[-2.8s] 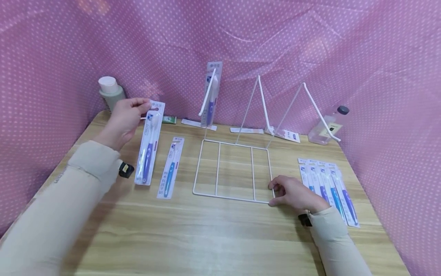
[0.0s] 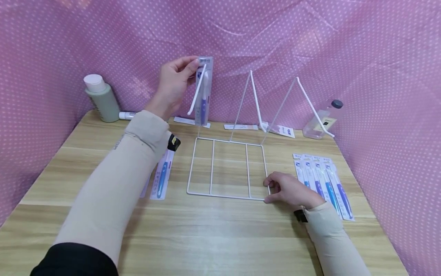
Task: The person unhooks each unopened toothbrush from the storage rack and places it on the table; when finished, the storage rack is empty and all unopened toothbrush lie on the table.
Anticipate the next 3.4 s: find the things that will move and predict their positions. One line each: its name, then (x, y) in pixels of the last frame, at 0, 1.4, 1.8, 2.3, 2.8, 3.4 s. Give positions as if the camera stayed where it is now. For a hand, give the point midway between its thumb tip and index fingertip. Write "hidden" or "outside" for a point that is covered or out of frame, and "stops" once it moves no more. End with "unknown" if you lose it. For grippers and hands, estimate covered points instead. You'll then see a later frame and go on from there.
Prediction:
packaged purple toothbrush: (204, 91) (185, 137) (171, 153) (128, 141) (127, 148) (132, 159)
left hand: (197, 61) (179, 100) (170, 99) (127, 87) (128, 108) (136, 126)

